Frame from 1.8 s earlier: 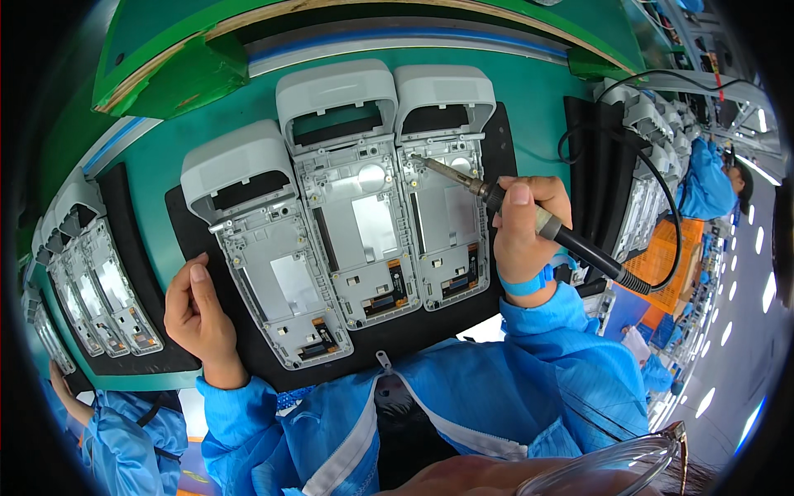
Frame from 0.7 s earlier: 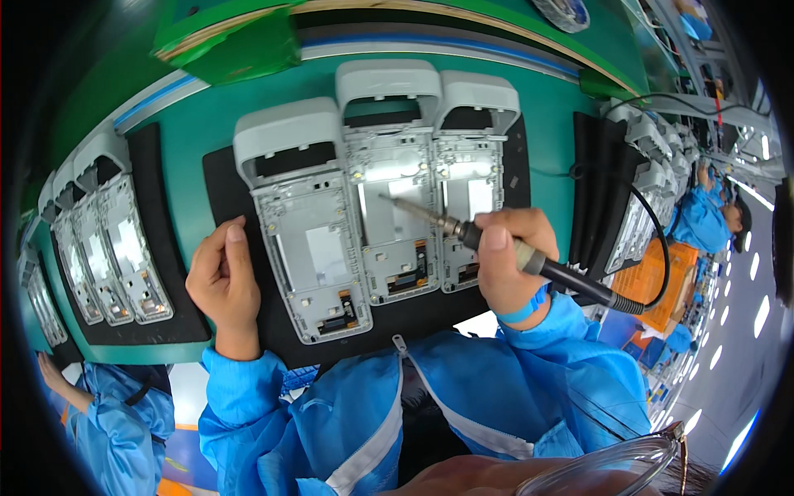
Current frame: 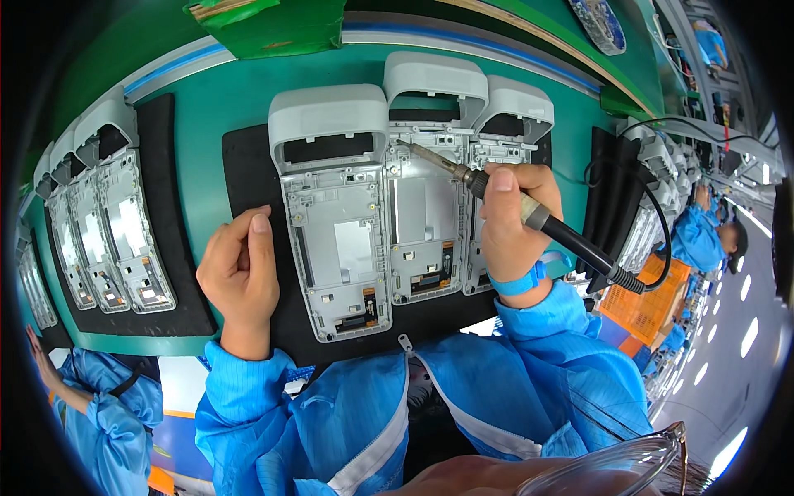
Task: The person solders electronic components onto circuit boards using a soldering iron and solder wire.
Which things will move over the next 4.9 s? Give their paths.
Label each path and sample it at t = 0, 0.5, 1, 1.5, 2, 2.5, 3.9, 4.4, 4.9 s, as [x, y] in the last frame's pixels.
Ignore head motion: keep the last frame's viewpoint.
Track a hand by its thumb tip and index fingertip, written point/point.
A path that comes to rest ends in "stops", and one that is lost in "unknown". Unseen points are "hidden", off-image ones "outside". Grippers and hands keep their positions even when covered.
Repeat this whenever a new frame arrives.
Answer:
soldering iron: [521, 207] [520, 205] [542, 212] [589, 210] [586, 203] [590, 202] [413, 261] [417, 261] [422, 258]
right hand: [486, 176]/[488, 175] [485, 175]/[486, 176] [517, 182]/[515, 182] [582, 181]/[574, 190] [576, 175]/[569, 184] [580, 172]/[572, 183] [377, 233]/[389, 229] [379, 235]/[391, 232] [387, 234]/[398, 230]

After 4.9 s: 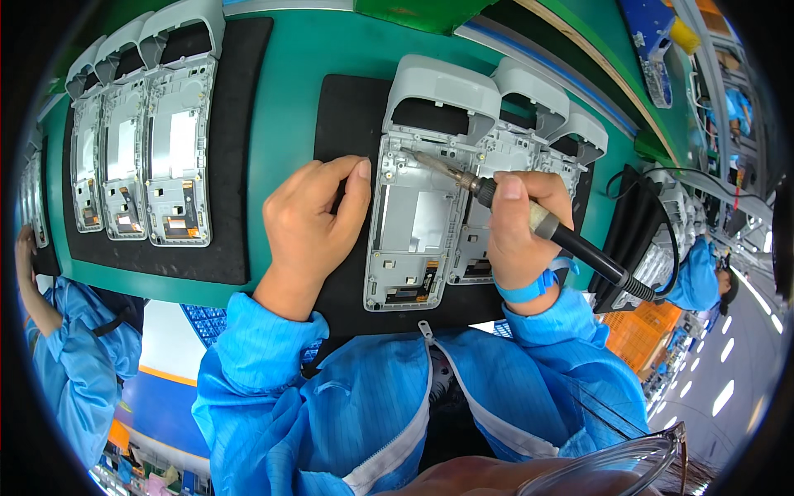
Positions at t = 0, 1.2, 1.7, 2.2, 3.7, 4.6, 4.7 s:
soldering iron: [527, 213] [255, 302] [258, 280] [471, 363] [639, 322] [630, 257] [630, 257]
black foam mat: [158, 154] [171, 159] [141, 192] [166, 248] [458, 238] [428, 215] [428, 216]
gray plastic device housing: [181, 126] [226, 121] [198, 138] [242, 172] [555, 222] [532, 207] [532, 208]
gray plastic device housing: [125, 136] [161, 131] [131, 168] [141, 227] [490, 208] [452, 188] [452, 189]
gray plastic device housing: [86, 144] [87, 169] [58, 226] [60, 349] [435, 227] [395, 176] [396, 177]
left hand: [361, 169]/[359, 168] [57, 225]/[62, 226] [59, 244]/[69, 261] [59, 343]/[81, 360] [311, 277]/[287, 280] [282, 166]/[278, 208] [283, 167]/[280, 208]
right hand: [507, 184]/[504, 188] [245, 277]/[197, 259] [259, 238]/[241, 257] [495, 333]/[428, 353] [651, 312]/[632, 306] [627, 237]/[617, 242] [628, 237]/[618, 242]

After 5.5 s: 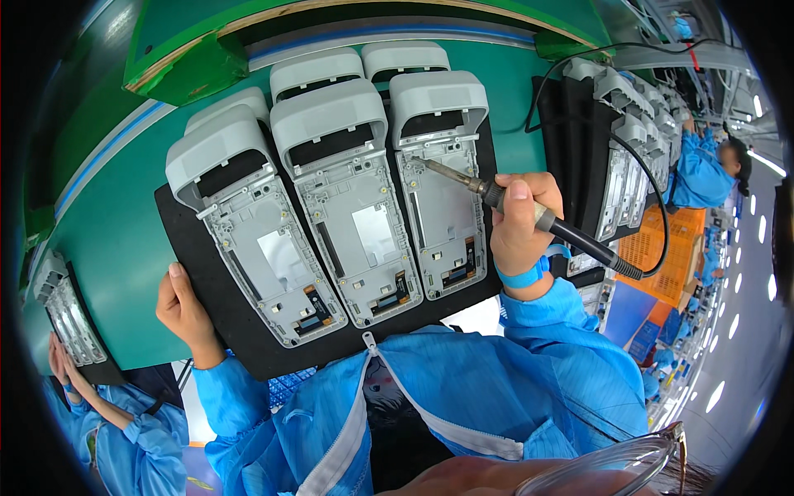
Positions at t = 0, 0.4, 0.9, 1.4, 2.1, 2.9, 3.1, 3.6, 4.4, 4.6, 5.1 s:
soldering iron: [527, 211] [529, 209] [543, 209] [624, 257] [691, 281] [725, 319] [731, 285] [732, 268] [727, 268] stops
gray plastic device housing: [443, 187] [443, 187] [443, 188] [433, 190] [444, 206] stops
gray plastic device housing: [349, 205] [349, 204] [349, 204] [345, 209] [349, 234] stops
gray plastic device housing: [256, 231] [255, 230] [257, 230] [257, 241] [244, 260] stops
left hand: [174, 265]/[190, 291] [174, 264]/[190, 288] [176, 263]/[189, 290] [172, 282]/[162, 269] [418, 264]/[409, 239] [453, 269]/[457, 240] [427, 224]/[453, 187] [426, 207]/[444, 179] [414, 207]/[415, 201] [401, 213]/[408, 187] [425, 208]/[437, 190]
right hand: [514, 183]/[505, 188] [521, 182]/[509, 188] [531, 181]/[516, 186] [624, 224]/[592, 224] [676, 232]/[649, 234] [710, 244]/[693, 250] [703, 215]/[685, 225] [693, 203]/[677, 214] [687, 203]/[670, 215] stops

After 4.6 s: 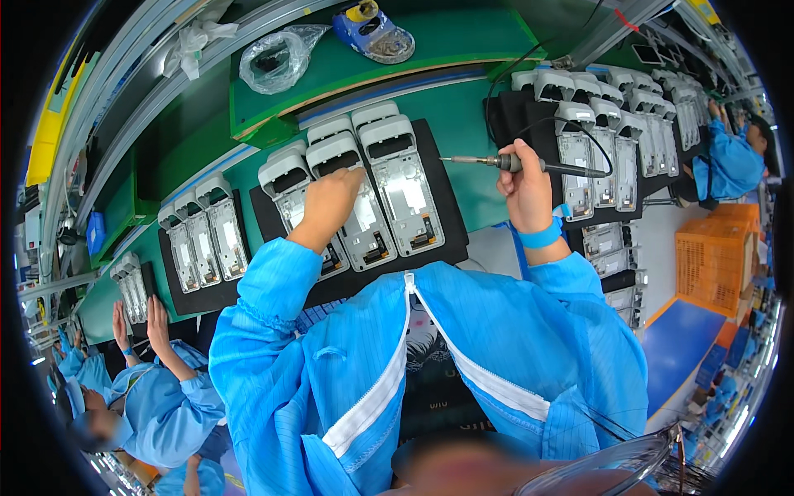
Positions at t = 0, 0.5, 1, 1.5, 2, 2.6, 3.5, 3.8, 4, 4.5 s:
soldering iron: [522, 164] [523, 167] [517, 167] [517, 157] [451, 40] [380, 20] [391, 20] stops
left hand: [357, 183]/[362, 173] [370, 182]/[377, 174] [377, 180]/[376, 178] [367, 186]/[369, 177] [360, 224]/[361, 218] [329, 258]/[331, 253] [324, 246]/[327, 239] [358, 241]/[361, 234] [360, 243]/[363, 238] [364, 244]/[368, 240]
right hand: [522, 143]/[506, 156] [521, 148]/[507, 160] [514, 146]/[500, 160] [524, 132]/[499, 148] [405, 20]/[412, 28] [362, 39]/[391, 28] [430, 231]/[438, 220] [435, 213]/[439, 205] [427, 214]/[431, 206] [427, 207]/[423, 210]

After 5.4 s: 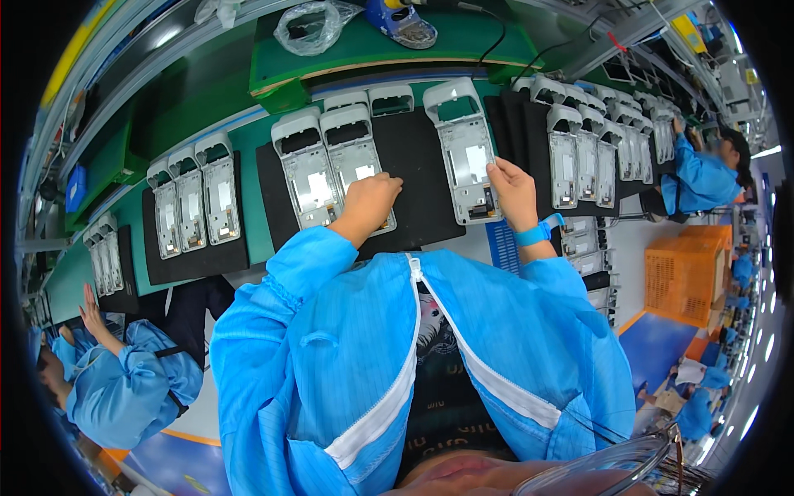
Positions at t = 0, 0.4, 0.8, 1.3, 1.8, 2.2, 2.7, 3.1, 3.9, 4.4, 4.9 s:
gray plastic device housing: [465, 151] [453, 163] [422, 165] stops
left hand: [402, 188]/[400, 183] [402, 178]/[399, 176] [403, 172]/[398, 168] [418, 193]/[415, 186] [411, 193]/[409, 179] [408, 194]/[403, 183] [406, 196]/[405, 191] [407, 195]/[406, 193] [378, 194]/[377, 191] stops
right hand: [491, 167]/[488, 158] [480, 173]/[471, 168] [448, 183]/[456, 167] [425, 188]/[414, 196] [420, 185]/[411, 188] [418, 182]/[411, 182] [418, 194]/[413, 188] [418, 196]/[416, 190] [406, 152]/[405, 146] stops

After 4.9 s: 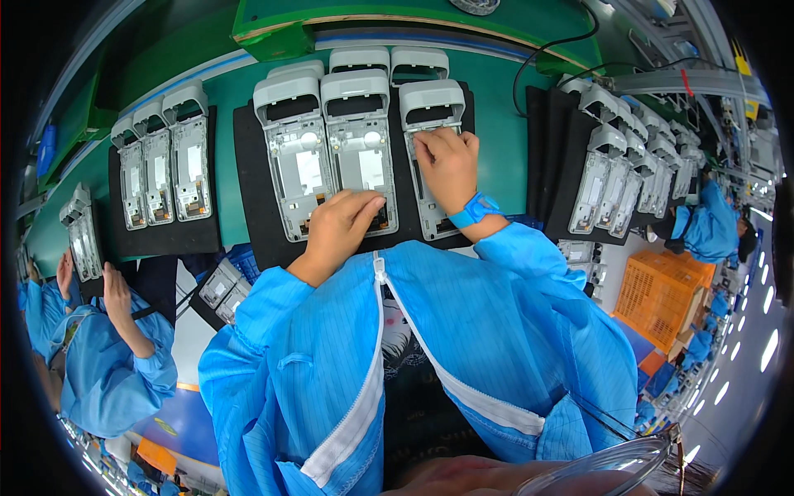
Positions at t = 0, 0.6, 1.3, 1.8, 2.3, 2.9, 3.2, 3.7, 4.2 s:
soldering iron: hidden hidden hidden hidden outside [591, 19] [604, 90] [540, 177] [488, 156]
left hand: [379, 203]/[380, 196] [395, 168]/[408, 140] [396, 166]/[410, 137] [395, 165]/[406, 138] [400, 160]/[407, 140] [400, 162]/[411, 139] [402, 159]/[412, 145] [366, 164]/[361, 156] [239, 156]/[241, 152]
right hand: [421, 144]/[421, 139] [422, 144]/[422, 139] [424, 142]/[425, 137] [429, 147]/[424, 140] outside outside [624, 77]/[589, 62] [529, 156]/[517, 162] [481, 142]/[475, 147]

